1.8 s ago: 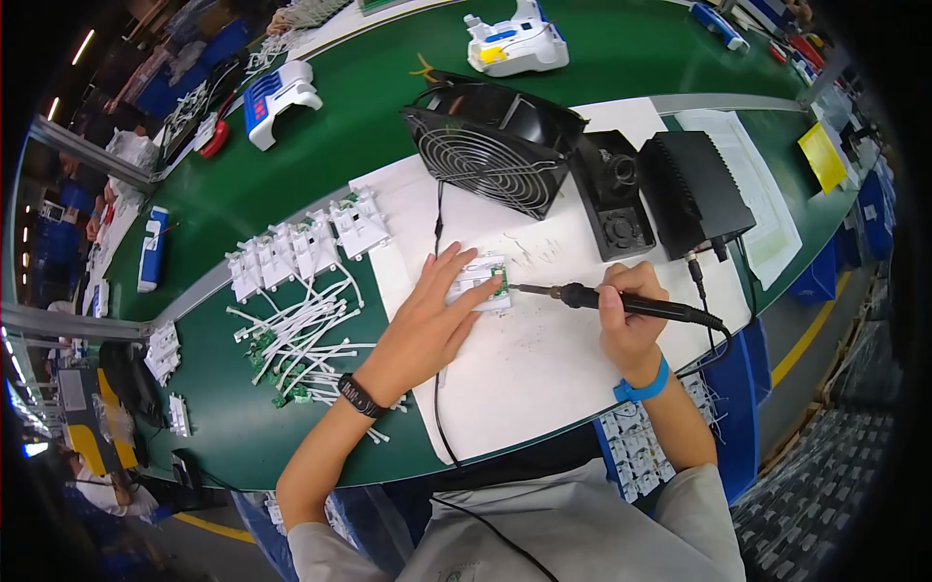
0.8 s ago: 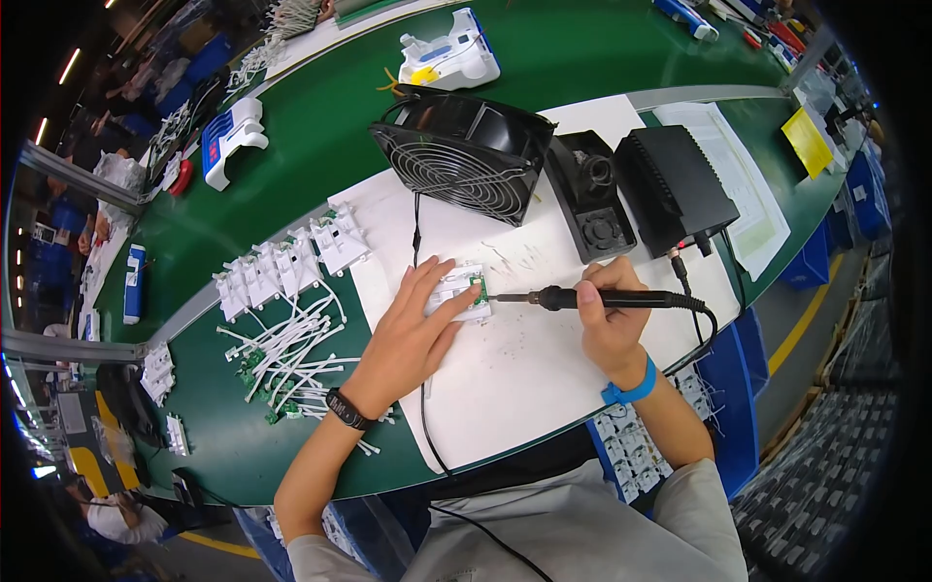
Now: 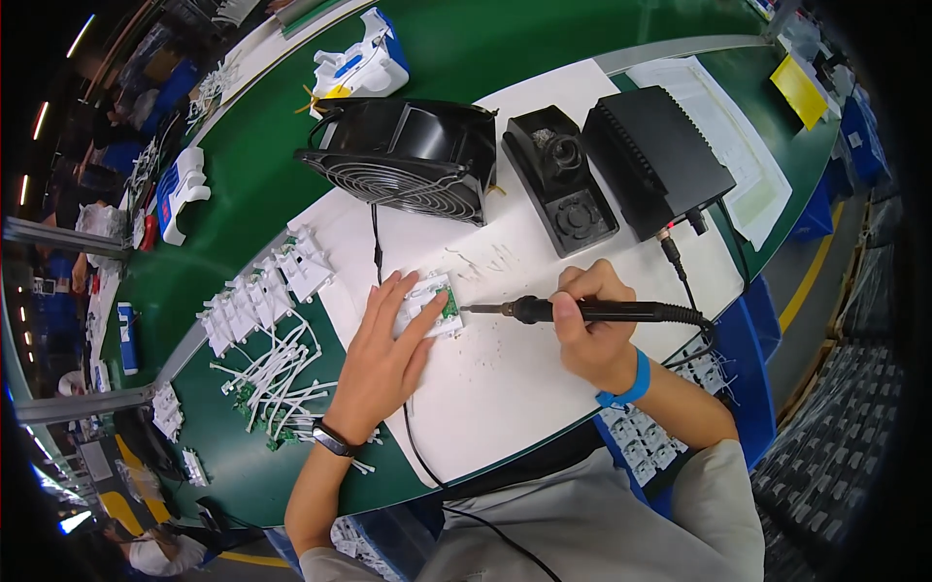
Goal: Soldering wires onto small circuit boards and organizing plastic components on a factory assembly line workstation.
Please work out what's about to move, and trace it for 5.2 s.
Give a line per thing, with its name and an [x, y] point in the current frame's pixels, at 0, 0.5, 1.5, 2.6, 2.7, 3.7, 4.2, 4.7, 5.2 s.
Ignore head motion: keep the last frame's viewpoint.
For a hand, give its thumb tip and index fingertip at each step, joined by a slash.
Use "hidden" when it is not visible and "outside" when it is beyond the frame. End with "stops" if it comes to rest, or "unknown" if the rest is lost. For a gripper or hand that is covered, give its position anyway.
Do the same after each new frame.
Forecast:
black soldering iron: [565, 310] [565, 316] [550, 315] [537, 320] [537, 318] [568, 309] [564, 312] [569, 311] [667, 261]
left hand: [422, 341]/[444, 296] [421, 342]/[442, 297] [481, 355]/[454, 315] stops
right hand: [541, 298]/[565, 303] [541, 309]/[561, 304] [524, 309]/[533, 305] [518, 317]/[528, 307] [519, 315]/[527, 306] [569, 294]/[570, 294] [561, 298]/[567, 299] [569, 295]/[575, 301] [688, 245]/[675, 249]

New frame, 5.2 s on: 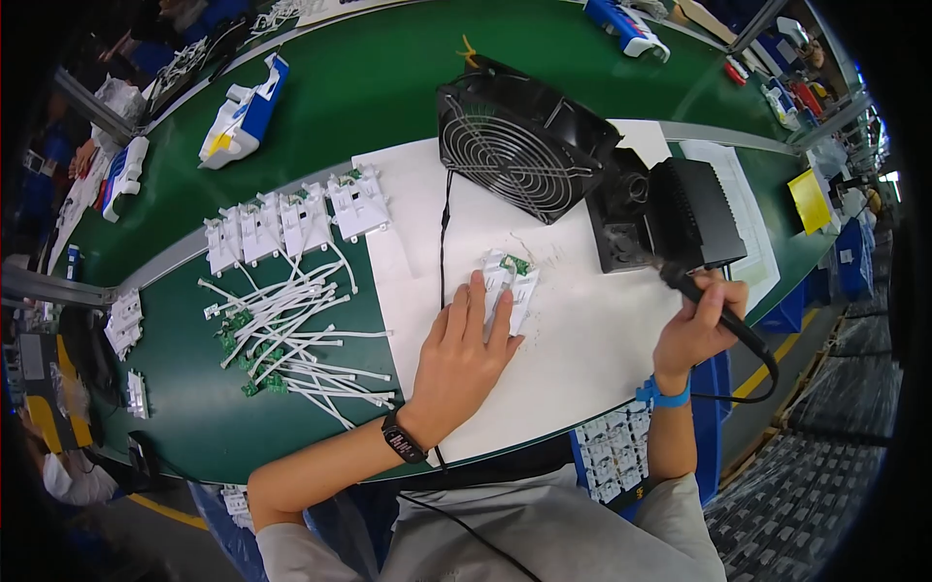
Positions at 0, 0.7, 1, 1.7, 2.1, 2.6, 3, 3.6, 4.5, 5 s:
black soldering iron: [696, 292] [658, 196] stops
white plastic housing with green circuit board: [508, 288] [507, 287] [509, 285] [156, 254] [172, 263] [183, 258] stops
white plastic housing: [137, 393] [137, 393] [137, 393] [137, 393] [137, 393] [137, 393] [137, 393] [132, 401] [199, 387] [241, 397]
left hand: [509, 337]/[506, 294] [512, 335]/[502, 291] [510, 333]/[505, 287] [169, 266]/[145, 256] [184, 276]/[162, 266] [197, 272]/[172, 261] [202, 268]/[179, 255] [123, 354]/[105, 364] [218, 401]/[174, 380] [259, 418]/[203, 390]
right hand: [716, 283]/[703, 285] [644, 188]/[651, 188] [642, 182]/[651, 184] [594, 304]/[590, 282] [316, 470]/[290, 429] [231, 337]/[226, 304] [220, 331]/[226, 325] [173, 319]/[170, 312] [229, 362]/[244, 353] [244, 378]/[254, 369]

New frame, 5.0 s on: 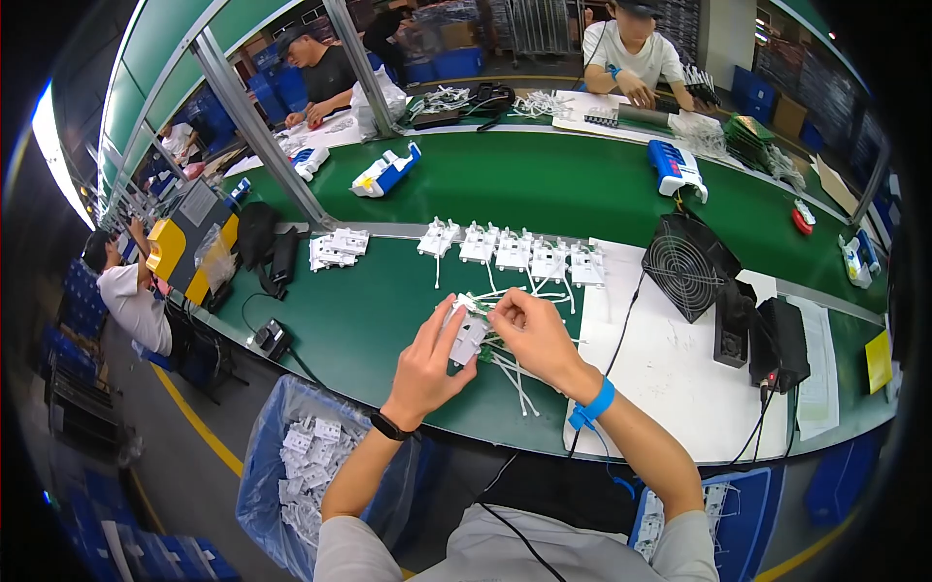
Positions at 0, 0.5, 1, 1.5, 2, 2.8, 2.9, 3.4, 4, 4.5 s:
black soldering iron: [754, 314] [754, 314] [754, 314] [754, 314] [754, 314] [754, 314] [754, 314] [754, 314] [765, 327] [735, 371]
white plastic housing: [466, 333] [483, 348] [493, 356] [498, 359] [513, 364] [554, 292] [567, 279] [648, 308] [657, 334] [653, 347]
small green circuit board with white wire: [482, 307] [496, 317] [509, 325] [520, 333] [531, 341] [579, 289] [593, 287] [667, 306] [672, 338] [667, 344]
left hand: [468, 354]/[462, 305] [481, 371]/[482, 323] [491, 379]/[497, 331] [499, 384]/[503, 335] [518, 389]/[519, 331] [567, 300]/[561, 282] [579, 282]/[572, 266] [657, 307]/[651, 293] [668, 343]/[665, 323] [648, 361]/[659, 325]
right hand: [493, 316]/[497, 318] [503, 329]/[520, 324] [517, 343]/[525, 333] [521, 343]/[533, 339] [533, 354]/[536, 352] [598, 297]/[592, 297] [612, 302]/[605, 299] [661, 354]/[657, 334] [760, 316]/[762, 318] [732, 360]/[736, 364]

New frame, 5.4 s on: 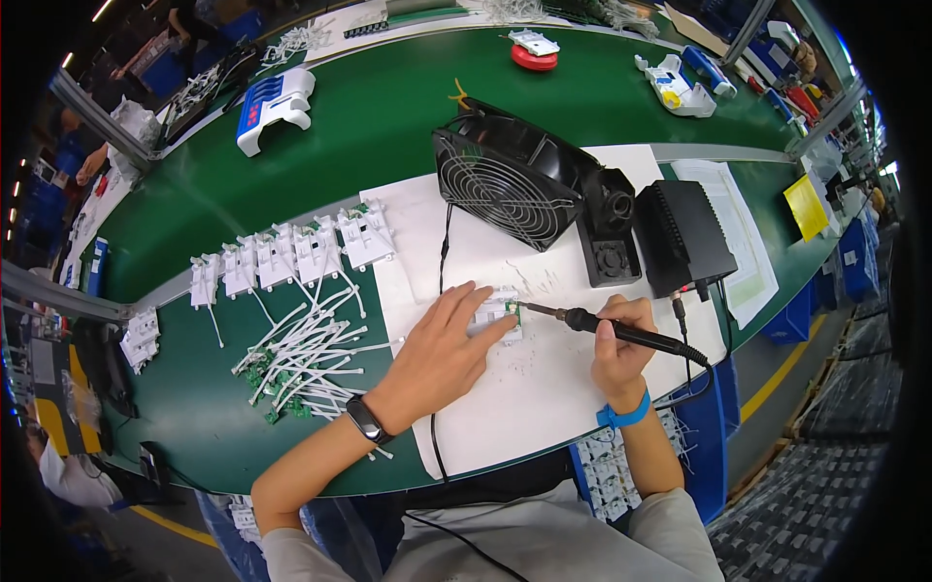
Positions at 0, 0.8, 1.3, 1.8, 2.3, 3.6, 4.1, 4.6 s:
black soldering iron: [612, 329] [610, 330] [610, 330] [610, 331] [619, 333] [604, 347] [621, 337] [601, 334]
small green circuit board with white wire: hidden [514, 315] [514, 316] [512, 317] [510, 318] [507, 318] [513, 305] [517, 293]
right hand: [595, 319]/[606, 316] [595, 321]/[607, 318] [595, 320]/[607, 317] [598, 321]/[610, 317] [611, 323]/[618, 319] [584, 344]/[596, 334] [609, 330]/[620, 324] [581, 328]/[598, 324]

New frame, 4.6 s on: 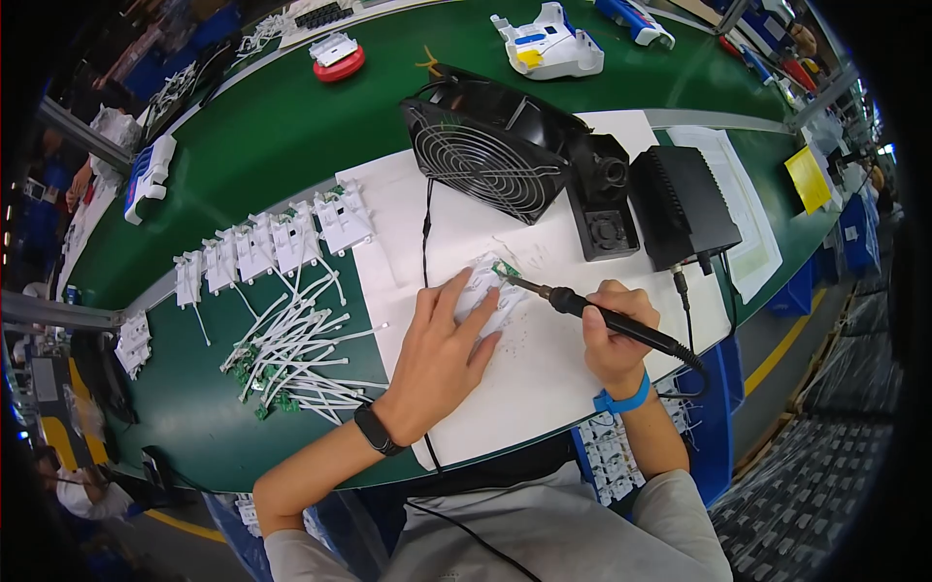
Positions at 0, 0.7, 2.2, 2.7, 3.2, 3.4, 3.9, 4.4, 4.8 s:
black soldering iron: [597, 313] [575, 327] [612, 325] [602, 325] [597, 330] [596, 330] [634, 321] [659, 190] [629, 184]
right hand: [575, 307]/[594, 301] [550, 318]/[574, 312] [607, 313]/[620, 305] [590, 311]/[606, 308] [588, 316]/[607, 316] [581, 315]/[601, 313] [638, 309]/[643, 309] [644, 175]/[647, 181] [619, 174]/[629, 175]

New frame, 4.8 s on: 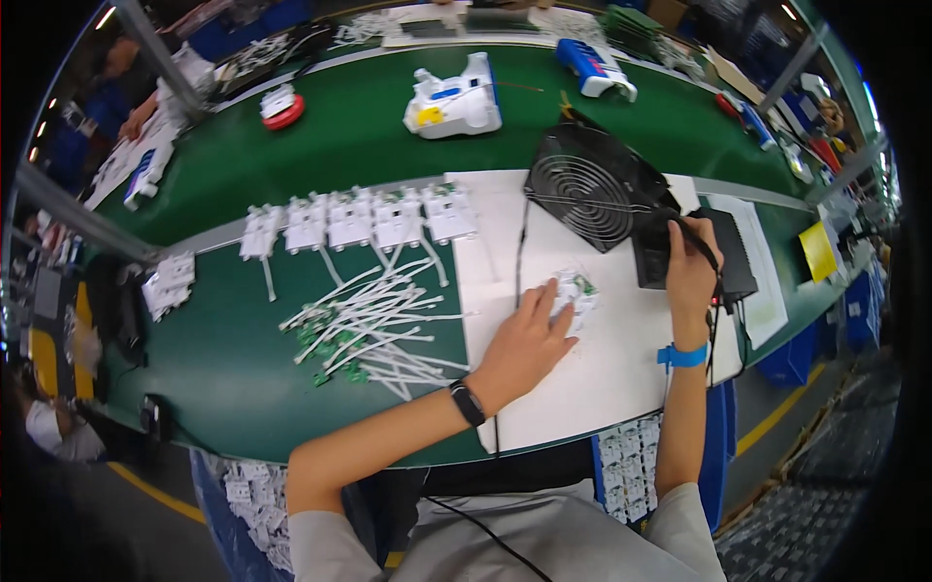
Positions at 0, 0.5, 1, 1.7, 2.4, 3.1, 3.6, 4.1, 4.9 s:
white plastic housing: [572, 300] [570, 298] [198, 253] [214, 258] [223, 261] stops
small green circuit board with white wire: [584, 285] [582, 285] [200, 237] [213, 241] [220, 245] stops
left hand: [570, 338]/[566, 306] [570, 334]/[569, 301] [217, 257]/[196, 248] [250, 262]/[244, 258] [310, 233]/[264, 253] [315, 247]/[270, 250] [315, 249]/[273, 253] unknown
right hand: [674, 223]/[682, 225] [678, 235]/[672, 237] [611, 320]/[610, 301] [437, 244]/[472, 203] [447, 237]/[449, 232] [374, 246]/[406, 218] [382, 237]/[397, 228] [392, 203]/[403, 202] [386, 177]/[383, 198]

